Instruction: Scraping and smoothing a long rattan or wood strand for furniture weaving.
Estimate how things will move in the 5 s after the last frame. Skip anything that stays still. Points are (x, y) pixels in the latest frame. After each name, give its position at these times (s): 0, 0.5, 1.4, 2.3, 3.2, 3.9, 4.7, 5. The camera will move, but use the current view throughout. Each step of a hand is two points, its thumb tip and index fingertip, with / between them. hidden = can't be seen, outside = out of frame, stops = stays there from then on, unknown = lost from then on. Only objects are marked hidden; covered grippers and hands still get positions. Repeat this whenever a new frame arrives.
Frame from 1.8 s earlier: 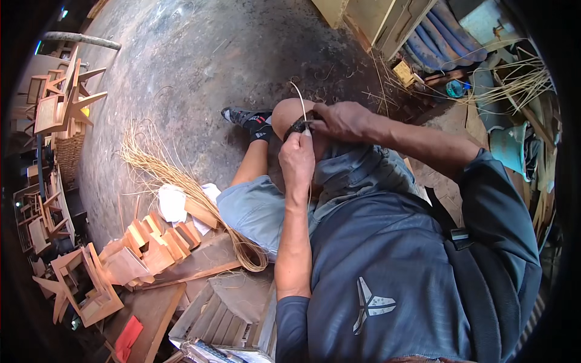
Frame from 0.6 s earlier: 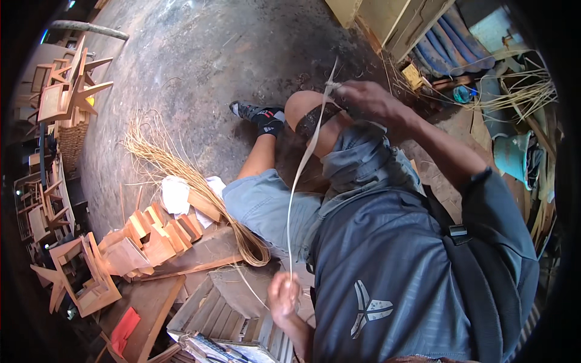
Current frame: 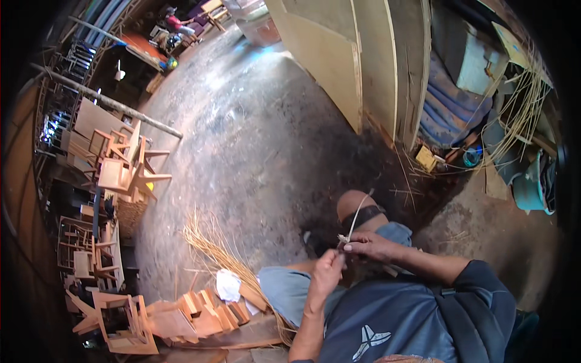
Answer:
long thin rattan strand: (350, 234) (354, 212) (344, 248) (341, 252) (340, 263) (337, 261) stops
wooden-handled scraping knife: (365, 254) (379, 229) (367, 274) (377, 251) (370, 263) (368, 263) (366, 266) (380, 222)
left hand: (342, 254)/(345, 257) (347, 226)/(350, 229) (338, 261)/(342, 263) (335, 266)/(339, 268) (331, 282)/(334, 284) (328, 282)/(332, 283) (328, 281)/(331, 282) (309, 303)/(312, 303)
right hand: (345, 246)/(341, 248) (358, 217)/(358, 221) (341, 265)/(346, 265) (350, 243)/(353, 244) (344, 256)/(347, 258) (341, 254)/(344, 252) (338, 255)/(341, 254) (361, 208)/(362, 211)

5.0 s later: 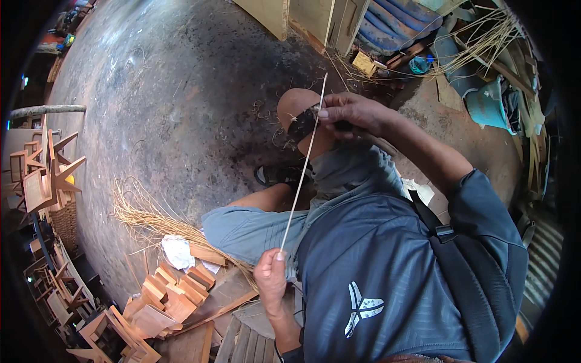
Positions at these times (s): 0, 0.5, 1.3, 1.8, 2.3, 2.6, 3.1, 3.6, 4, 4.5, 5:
long thin rattan strand: (298, 192) (300, 165) (301, 189) (297, 147) (287, 184) (291, 162) (293, 161) (290, 176) (266, 184) (296, 156) (302, 170)
wooden-handled scraping knife: (350, 130) (342, 174) (343, 144) (328, 172) (357, 59) (333, 190) (330, 181) (334, 169) (351, 76) (337, 178) (345, 159)
left hand: (279, 253)/(283, 251) (293, 183)/(294, 185) (289, 251)/(291, 249) (296, 175)/(299, 176) (283, 241)/(289, 242) (292, 187)/(298, 191) (293, 200)/(297, 200) (286, 238)/(290, 239) (262, 255)/(267, 257) (294, 186)/(299, 188) (293, 223)/(297, 224)
right hand: (320, 114)/(320, 118) (302, 166)/(303, 164) (311, 134)/(310, 138) (296, 171)/(303, 171) (331, 50)/(337, 61) (295, 192)/(293, 187) (297, 177)/(301, 177) (295, 163)/(298, 166) (322, 57)/(319, 63) (298, 174)/(299, 174) (302, 143)/(308, 147)

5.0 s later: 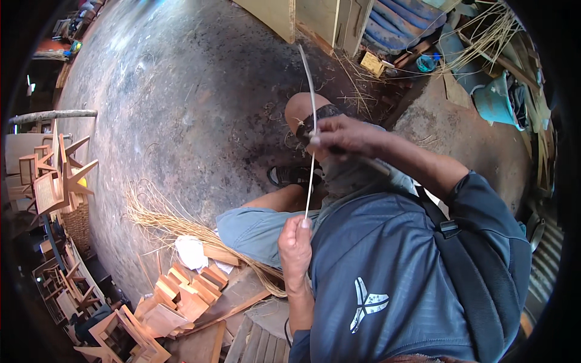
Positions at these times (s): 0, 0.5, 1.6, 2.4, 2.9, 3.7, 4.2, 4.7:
long thin rattan strand: (312, 168) (312, 161) (133, 210) (138, 104) (198, 116) (305, 40) (253, 116) (279, 122)
wooden-handled scraping knife: (354, 156) (348, 191) (268, 101) outside (229, 109) (378, 23) (315, 160) (310, 164)
left hand: (305, 220)/(308, 222) (306, 210)/(309, 212) (143, 214)/(146, 212) (116, 277)/(117, 275) (194, 138)/(196, 138) (188, 194)/(188, 191) (254, 154)/(260, 156) (272, 179)/(276, 179)
right hand: (312, 142)/(318, 145) (313, 188)/(315, 188) (238, 76)/(239, 91) outside (197, 92)/(202, 97) (323, 18)/(329, 21) (267, 149)/(270, 156) (272, 165)/(275, 163)

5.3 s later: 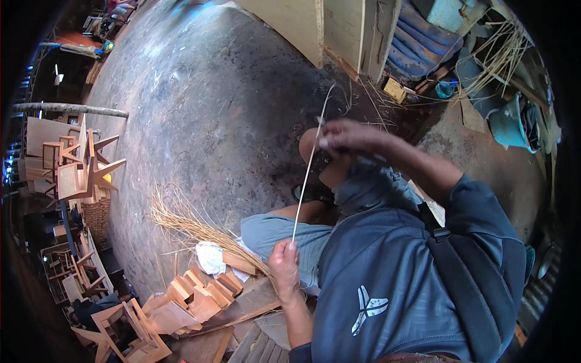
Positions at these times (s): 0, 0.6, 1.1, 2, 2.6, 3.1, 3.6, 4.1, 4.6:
long thin rattan strand: (309, 168) (319, 165) (312, 159) (322, 174) (317, 136) (318, 182) (319, 162) (323, 170) (322, 149)
wooden-handled scraping knife: (354, 150) (350, 182) (364, 97) (330, 153) (328, 151) (326, 152) (326, 155) (331, 150) (327, 154)
left hand: (292, 242)/(294, 242) (305, 237)/(306, 236) (274, 267)/(276, 267) (311, 231)/(314, 239) (317, 164)/(320, 168) (300, 291)/(304, 293) (299, 194)/(296, 197) (307, 248)/(304, 260) (309, 181)/(305, 189)
right hand: (321, 146)/(324, 149) (316, 177)/(322, 179) (338, 84)/(346, 94) (329, 152)/(337, 145) (328, 150)/(336, 143) (330, 155)/(339, 148) stops

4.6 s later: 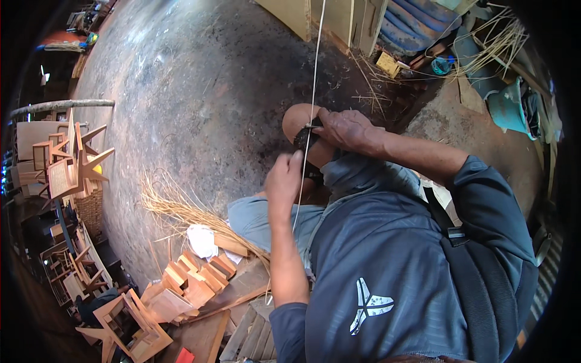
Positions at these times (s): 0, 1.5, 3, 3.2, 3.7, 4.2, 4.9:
long thin rattan strand: (310, 123) (316, 140) (319, 129) (315, 150) (265, 248) (299, 87) (316, 67)
wooden-handled scraping knife: (316, 128) (325, 116) (326, 124) (332, 121) (333, 135) (341, 163) (490, 57)
left hand: (297, 157)/(293, 165) (301, 223)/(306, 232) (314, 163)/(317, 171) (286, 242)/(286, 250) (216, 233)/(221, 236) (294, 159)/(299, 168) (173, 187)/(174, 188)
right hand: (319, 129)/(331, 121) (327, 114)/(334, 109) (330, 130)/(338, 116) (332, 127)/(338, 113) (320, 126)/(318, 128) (300, 129)/(300, 134) (432, 15)/(431, 24)

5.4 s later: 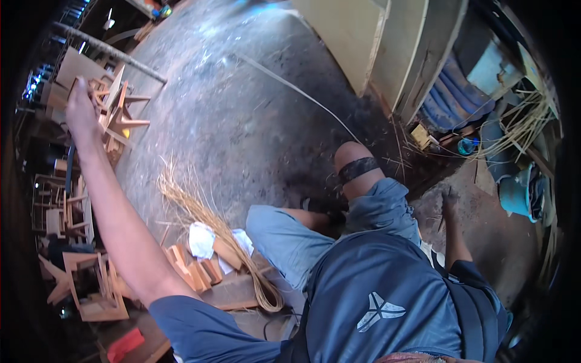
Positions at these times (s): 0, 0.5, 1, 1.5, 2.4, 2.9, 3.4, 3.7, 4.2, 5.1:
long thin rattan strand: (300, 91) (176, 110) (323, 17) (338, 48) hidden outside hidden hidden hidden hidden
wooden-handled scraping knife: (443, 216) hidden hidden hidden hidden (426, 232) (426, 232) (426, 232) hidden hidden
left hand: (88, 79)/(98, 80) (124, 18)/(130, 20) (301, 45)/(311, 42) (240, 28)/(249, 29) (282, 177)/(277, 174) (267, 190)/(264, 189) (262, 200)/(258, 197) (262, 208)/(259, 204) (245, 209)/(246, 206) (283, 286)/(283, 284)
right hand: (444, 192)/(444, 200) (430, 230)/(435, 229) (370, 51)/(377, 17) (430, 82)/(421, 76) unknown

